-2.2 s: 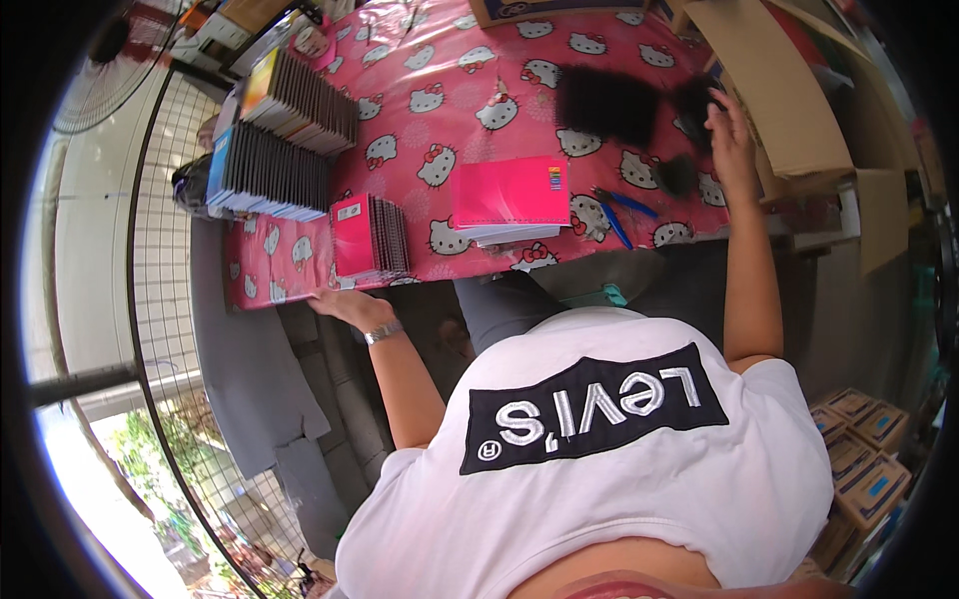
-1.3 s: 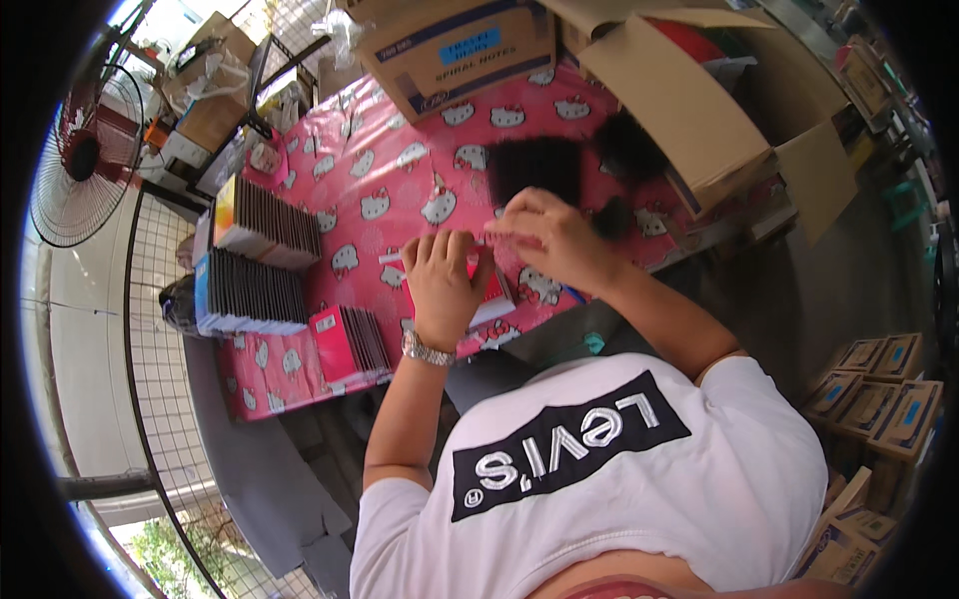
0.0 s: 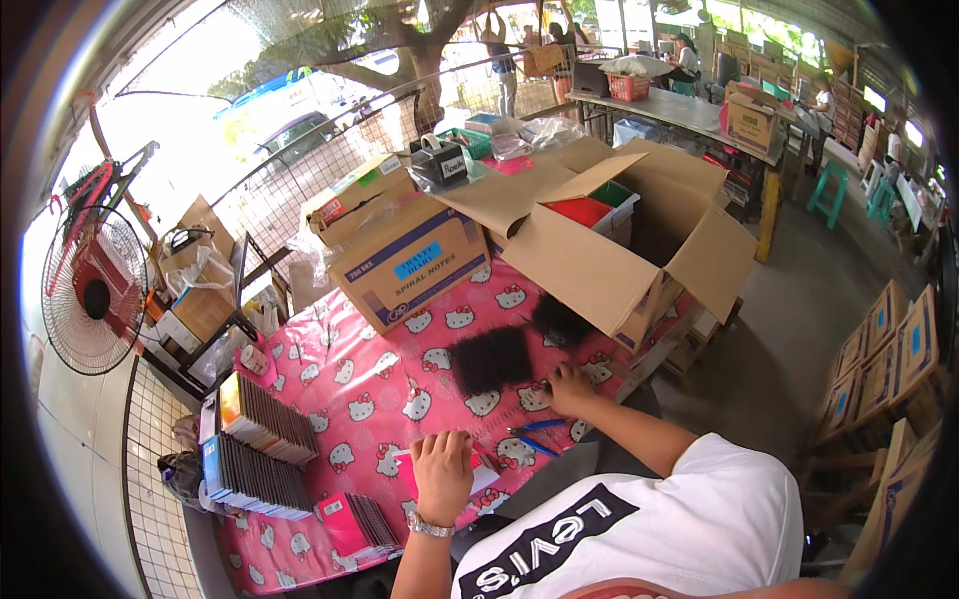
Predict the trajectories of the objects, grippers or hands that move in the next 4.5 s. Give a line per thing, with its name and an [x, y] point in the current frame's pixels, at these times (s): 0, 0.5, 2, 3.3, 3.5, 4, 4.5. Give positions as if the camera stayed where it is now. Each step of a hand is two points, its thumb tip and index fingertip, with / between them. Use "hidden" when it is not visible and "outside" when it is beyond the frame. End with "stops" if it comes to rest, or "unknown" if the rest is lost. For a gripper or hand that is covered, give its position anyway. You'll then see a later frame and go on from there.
blue-handled pliers: [530, 434] [530, 434] [530, 434] [457, 461] [468, 449] [534, 435] [534, 435]
dark green pad: [547, 392] [480, 402] [448, 425] [544, 396] stops
pink notebook: [444, 461] [442, 457] [458, 457] [442, 424] [406, 436] [348, 526] [345, 527]
black spiral coil: [506, 425] [489, 429] [453, 440] [435, 415] [405, 431] [364, 523] [362, 522]
left hand: [469, 444]/[464, 433] [460, 448]/[448, 438] [435, 451]/[423, 441] [425, 458]/[417, 439] [390, 467]/[378, 448] [340, 500]/[332, 488] [347, 531]/[330, 515]
right hand: [535, 392]/[543, 372] [475, 414]/[464, 414] [450, 432]/[446, 426] [469, 480]/[447, 450] [477, 455]/[456, 426] [530, 370]/[531, 359] [549, 367]/[540, 338]

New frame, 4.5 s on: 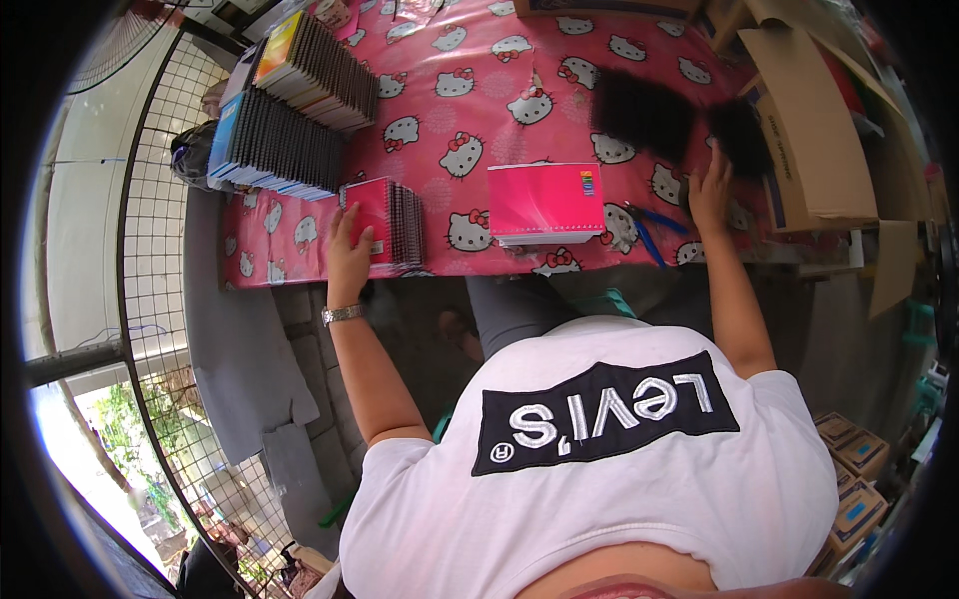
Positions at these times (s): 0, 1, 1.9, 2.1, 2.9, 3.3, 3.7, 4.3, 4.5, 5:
dark green pad: [707, 202] [707, 202] [707, 202] [707, 202] [671, 182] [666, 187] [670, 176] [641, 155] [638, 151] [599, 107]
black spiral coil: hidden [697, 114] [641, 183] [632, 188] [631, 224] [632, 213] [631, 206] [605, 178] [591, 174] [576, 167]
left hand: [368, 228]/[355, 202] [554, 227]/[564, 211] [576, 179]/[580, 161] [576, 181]/[581, 164] [591, 212]/[595, 193] [569, 201]/[563, 182] [585, 203]/[576, 172] [551, 182]/[542, 154] [546, 178]/[532, 152] [534, 173]/[525, 148]
right hand: [694, 166]/[710, 134] [693, 115]/[694, 101] [628, 177]/[618, 158] [621, 189]/[611, 170] [649, 188]/[668, 172] [649, 186]/[606, 166] [651, 188]/[609, 163] [624, 175]/[593, 151] [636, 164]/[584, 145] [601, 117]/[583, 105]

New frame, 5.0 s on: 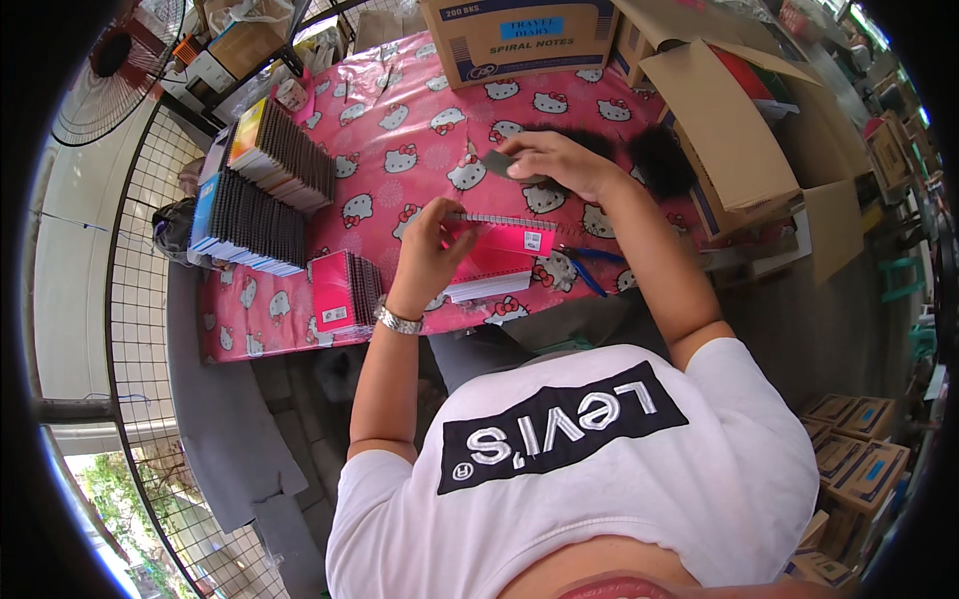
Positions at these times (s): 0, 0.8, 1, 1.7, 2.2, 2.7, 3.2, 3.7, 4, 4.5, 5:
blue-handled pliers: [584, 262] [584, 262] [584, 262] [584, 262] [584, 262] [584, 262] [580, 261] [529, 253] [489, 260] [561, 252] [562, 267]
dark green pad: [506, 165] hidden hidden [608, 224] stops
pink notebook: [498, 246] [495, 229] [495, 228] [490, 228] [491, 231] [485, 233] [496, 213] [496, 211] [500, 208] [327, 275] [333, 287]
black spiral coil: [505, 220] [486, 213] [485, 217] [479, 219] [480, 224] [475, 225] [498, 196] [492, 194] [495, 193] [355, 283] [352, 287]
left hand: [470, 231]/[459, 211] [469, 238]/[462, 229] [471, 238]/[462, 228] [468, 240]/[459, 228] [471, 240]/[460, 231] [473, 240]/[453, 221] [469, 229]/[456, 220] [461, 233]/[451, 221] [455, 242]/[455, 222] [312, 291]/[307, 285] [316, 315]/[308, 315]
right hand: [518, 173]/[506, 165] [486, 224]/[484, 202] [485, 223]/[482, 208] [481, 219]/[482, 209] [478, 235]/[482, 216] [501, 241]/[494, 221] [580, 270]/[586, 243] [544, 280]/[538, 226] [503, 288]/[491, 238] [553, 259]/[561, 234] [618, 166]/[629, 159]

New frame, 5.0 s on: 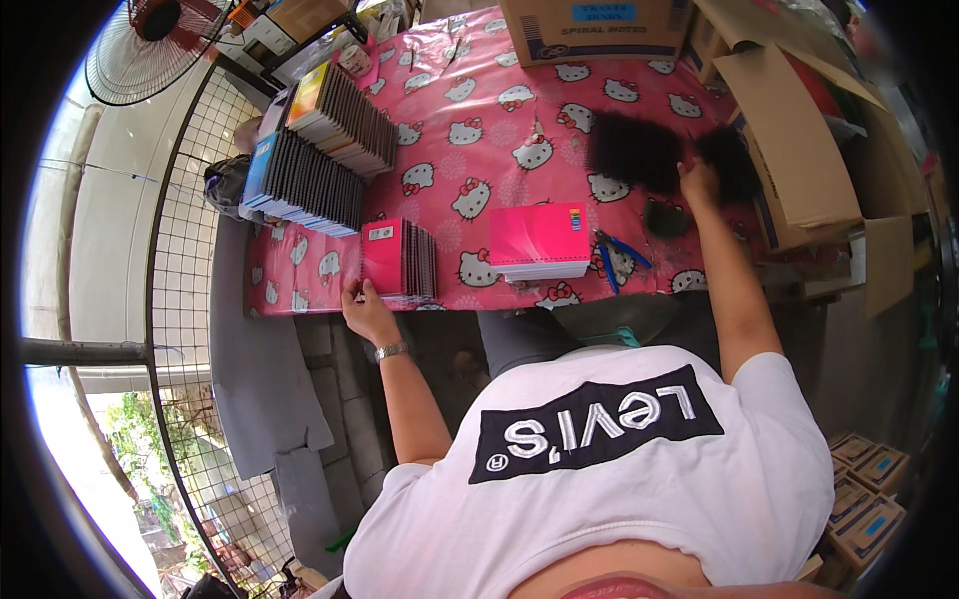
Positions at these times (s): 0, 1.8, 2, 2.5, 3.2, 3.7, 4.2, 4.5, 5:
dark green pad: [667, 220] [667, 220] [667, 220] [667, 220] [667, 220] [624, 207] [603, 202] [606, 200] [581, 191]
pink notebook: [539, 234] [554, 220] [561, 221] [567, 227] [570, 237] [549, 231] [542, 230] [556, 229] [564, 236]
black spiral coil: [691, 154] [607, 212] [611, 218] [622, 219] [623, 250] [639, 239] [604, 232] [601, 231] [561, 212]
left hand: [364, 282]/[355, 281] [561, 215]/[568, 197] [575, 221]/[581, 211] [583, 224]/[586, 213] [576, 236]/[582, 217] [569, 235]/[561, 212] [570, 237]/[558, 211] [565, 231]/[549, 205] [535, 217]/[524, 197]
right hand: [681, 162]/[692, 156] [608, 216]/[597, 197] [622, 218]/[609, 206] [618, 221]/[613, 213] [622, 195]/[617, 192] [636, 209]/[599, 200] [613, 225]/[585, 201] [608, 212]/[576, 194] [577, 201]/[570, 189]

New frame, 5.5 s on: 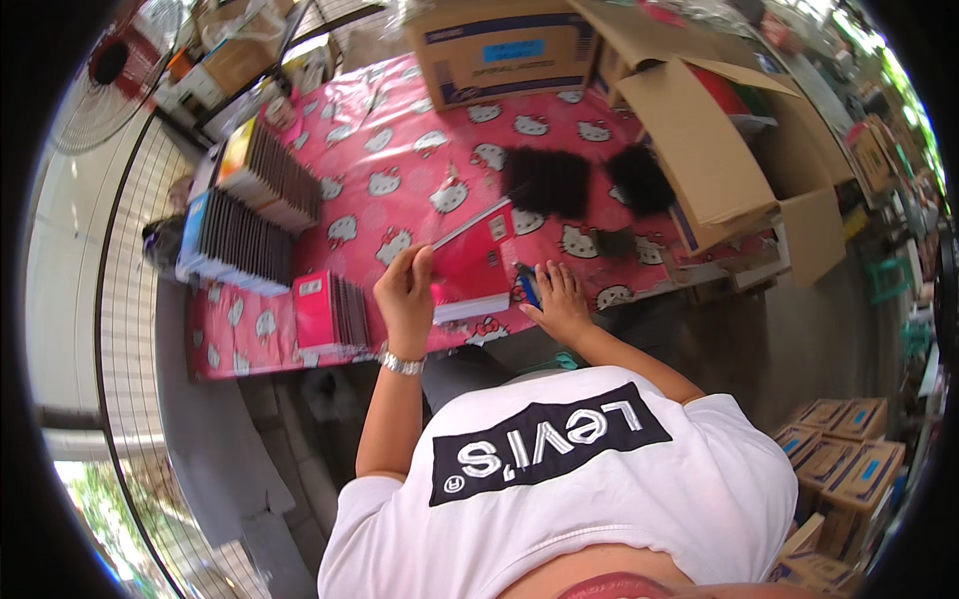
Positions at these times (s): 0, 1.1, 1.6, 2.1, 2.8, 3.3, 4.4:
blue-handled pliers: [529, 285] [505, 268] [555, 274] stops
pink notebook: [474, 244] [414, 231] [314, 310] [309, 318] [315, 310] stops
pink notebook: [472, 285] [472, 285] [472, 285] [472, 285] [462, 269] [461, 269] [462, 257]
black spiral coil: [472, 223] [420, 225] [336, 311] [329, 317] hidden hidden hidden
black spiral coil: hidden hidden hidden hidden [581, 212] [540, 280] [529, 248]
left hand: [432, 256]/[427, 245] [375, 258]/[377, 236] [320, 275]/[315, 256] [306, 320]/[295, 304] [475, 298]/[480, 290] [473, 294]/[478, 274] [490, 255]/[488, 237]
right hand: [531, 300]/[544, 262] [501, 290]/[497, 242] [588, 192]/[595, 180] [572, 191]/[589, 179] [565, 205]/[552, 195] [532, 268]/[517, 256] [520, 253]/[512, 235]

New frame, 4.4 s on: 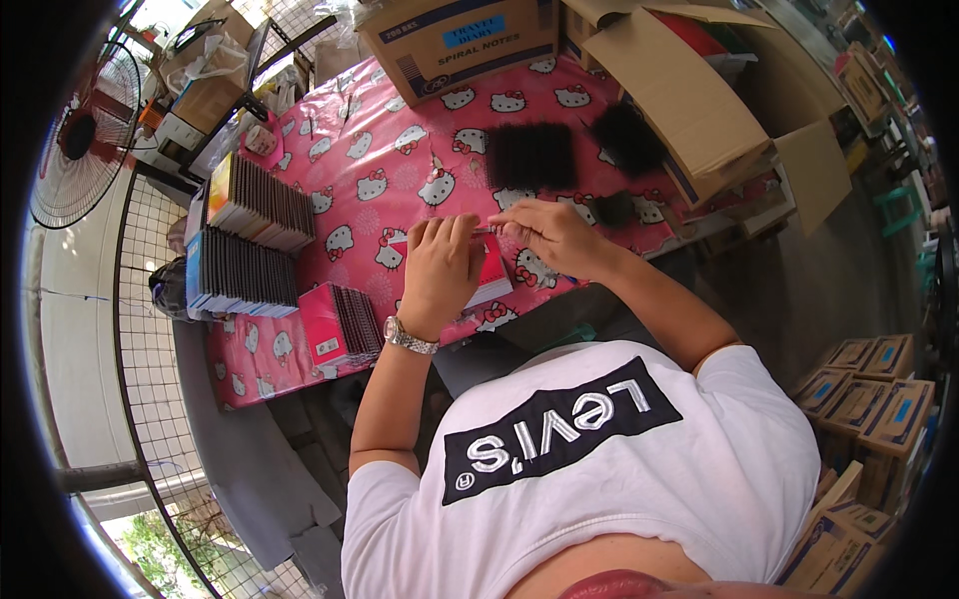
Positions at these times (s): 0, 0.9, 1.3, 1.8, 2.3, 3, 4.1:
blue-handled pliers: [553, 250] [553, 250] [553, 250] [553, 250] [553, 250] [522, 231] [545, 254]
dark green pad: [613, 210] [520, 205] [517, 211] [481, 222] [497, 203] [613, 204] [613, 204]
pink notebook: [447, 252] [449, 260] [453, 261] [461, 262] [463, 263] [432, 220] [321, 326]
black spiral coil: [517, 229] [524, 248] [512, 250] [483, 242] [466, 240] [438, 205] [347, 320]
left hand: [479, 243]/[474, 226] [475, 260]/[466, 240] [484, 261]/[467, 238] [454, 256]/[438, 235] [444, 252]/[430, 235] [417, 248]/[408, 233] [308, 355]/[300, 357]
right hand: [509, 235]/[497, 219] [522, 211]/[499, 209] [537, 204]/[494, 212] [501, 235]/[481, 216] [501, 218]/[498, 201] [522, 259]/[523, 216] [574, 151]/[586, 139]

